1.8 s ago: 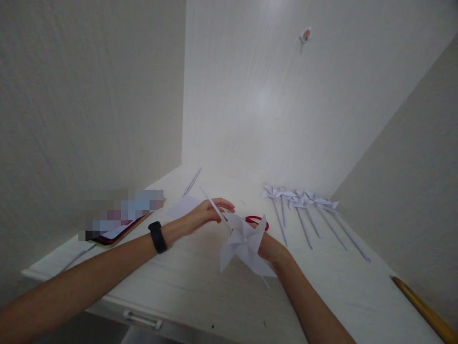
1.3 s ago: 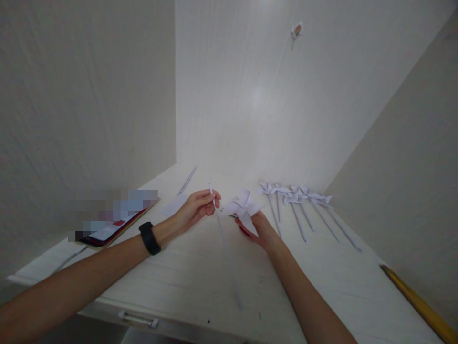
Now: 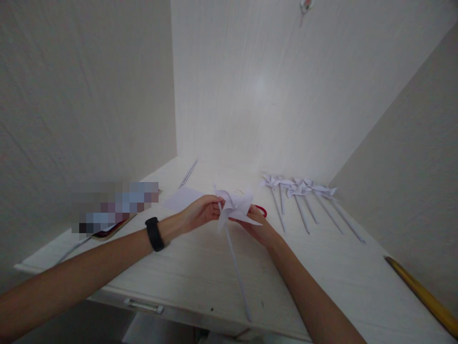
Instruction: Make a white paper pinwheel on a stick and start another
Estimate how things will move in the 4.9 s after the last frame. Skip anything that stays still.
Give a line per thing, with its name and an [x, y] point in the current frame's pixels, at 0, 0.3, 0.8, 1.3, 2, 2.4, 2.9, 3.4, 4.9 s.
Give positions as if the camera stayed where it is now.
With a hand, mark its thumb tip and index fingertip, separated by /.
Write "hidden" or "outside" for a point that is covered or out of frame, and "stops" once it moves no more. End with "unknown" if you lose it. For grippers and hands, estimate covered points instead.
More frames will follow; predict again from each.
white paper pinwheel head: [235, 207] [234, 203] [237, 207] [238, 217] [238, 220] [249, 203] [240, 206] [236, 207] [232, 208]
rolled white paper stick: [233, 256] [236, 245] [236, 234] [233, 234] [231, 234] [187, 239] [194, 235] stops
left hand: [223, 201]/[226, 204] [221, 197]/[226, 201] [219, 197]/[229, 202] [218, 201]/[225, 205] [217, 199]/[224, 204] [217, 190]/[215, 197] [233, 202]/[230, 203] [232, 202]/[226, 208] [230, 203]/[225, 204]
right hand: [234, 213]/[228, 206] [242, 201]/[239, 201] [241, 202]/[238, 203] [241, 206]/[239, 206] [242, 216]/[240, 217] [248, 202]/[246, 199] [239, 200]/[241, 201] [236, 200]/[239, 202] [235, 210]/[232, 210]

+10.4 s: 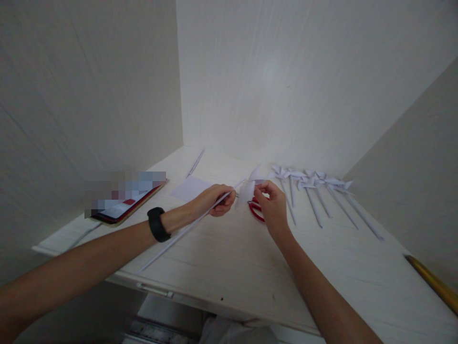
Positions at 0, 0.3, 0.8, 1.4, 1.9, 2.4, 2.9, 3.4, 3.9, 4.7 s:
white paper pinwheel head: [248, 189] [248, 189] [248, 189] [252, 191] [253, 192] [254, 192] [256, 193] [259, 187] [257, 182] [256, 181]
rolled white paper stick: hidden hidden hidden [194, 227] [195, 229] [195, 227] [194, 226] [199, 222] [206, 221] [208, 217]
right hand: [253, 188]/[254, 191] [253, 188]/[254, 191] [253, 188]/[253, 191] [253, 188]/[251, 186] [251, 193]/[249, 195] [253, 192]/[253, 191] [251, 191]/[254, 196] [260, 187]/[258, 188] [260, 181]/[262, 190] [268, 178]/[257, 179]

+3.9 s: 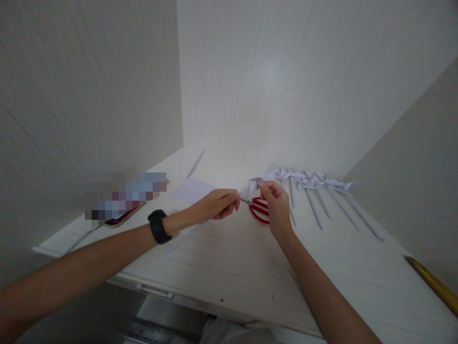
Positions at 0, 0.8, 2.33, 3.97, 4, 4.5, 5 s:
white paper pinwheel head: [258, 183] [256, 182] [254, 187] [260, 179] [260, 179] [258, 175] [262, 174]
rolled white paper stick: [207, 222] [208, 218] [208, 221] [211, 218] [211, 218] [217, 214] [222, 215]
right hand: [260, 182]/[262, 191] [269, 179]/[258, 180] [256, 186]/[253, 188] [255, 187]/[250, 186] [254, 187]/[249, 186] [243, 195]/[243, 201] [248, 191]/[247, 193]

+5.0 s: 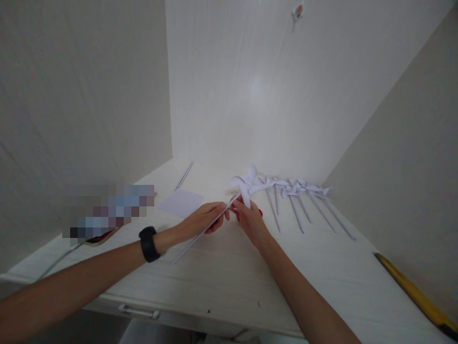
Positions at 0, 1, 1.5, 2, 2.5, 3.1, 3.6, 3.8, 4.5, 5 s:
white paper pinwheel head: [247, 184] [249, 167] [250, 167] stops
rolled white paper stick: [210, 226] [226, 201] stops
finished white paper pinwheel on a stick: [270, 201] [270, 201] [276, 197] [275, 196] [279, 197] stops
finished white paper pinwheel on a stick: [276, 195] [276, 195] [276, 195] [276, 195] [287, 193] stops
right hand: [234, 201]/[233, 203] [272, 208]/[271, 204] [286, 210]/[281, 208] [281, 208]/[275, 206] [287, 210]/[281, 208] [302, 216]/[305, 212] [311, 216]/[307, 213] [313, 216]/[308, 213] [308, 217]/[313, 215] [300, 209]/[302, 211]

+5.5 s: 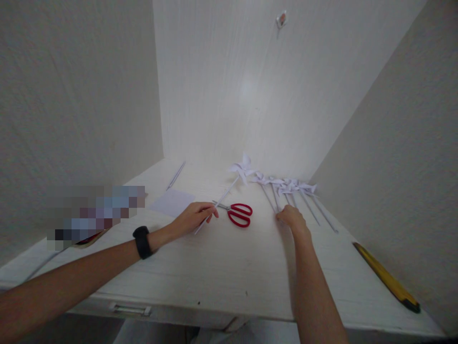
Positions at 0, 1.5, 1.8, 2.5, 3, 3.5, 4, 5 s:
white paper pinwheel head: [243, 169] [245, 170] [245, 170] [246, 171] [246, 171] [245, 170] [240, 154] [225, 138]
rolled white paper stick: [219, 202] [220, 202] [220, 202] [220, 202] [221, 202] [221, 202] [221, 194] [220, 183]
left hand: [216, 208]/[217, 218] [217, 209]/[218, 218] [217, 209]/[218, 218] [217, 209]/[218, 218] [217, 210]/[219, 219] [217, 210]/[219, 218] [219, 208]/[218, 216] [221, 218]/[220, 221]
right hand: [280, 216]/[283, 213] [288, 208]/[293, 206] [295, 214]/[299, 211] [294, 209]/[299, 207] [291, 207]/[297, 204] [293, 208]/[300, 205] [231, 199]/[230, 205] [217, 204]/[219, 207]

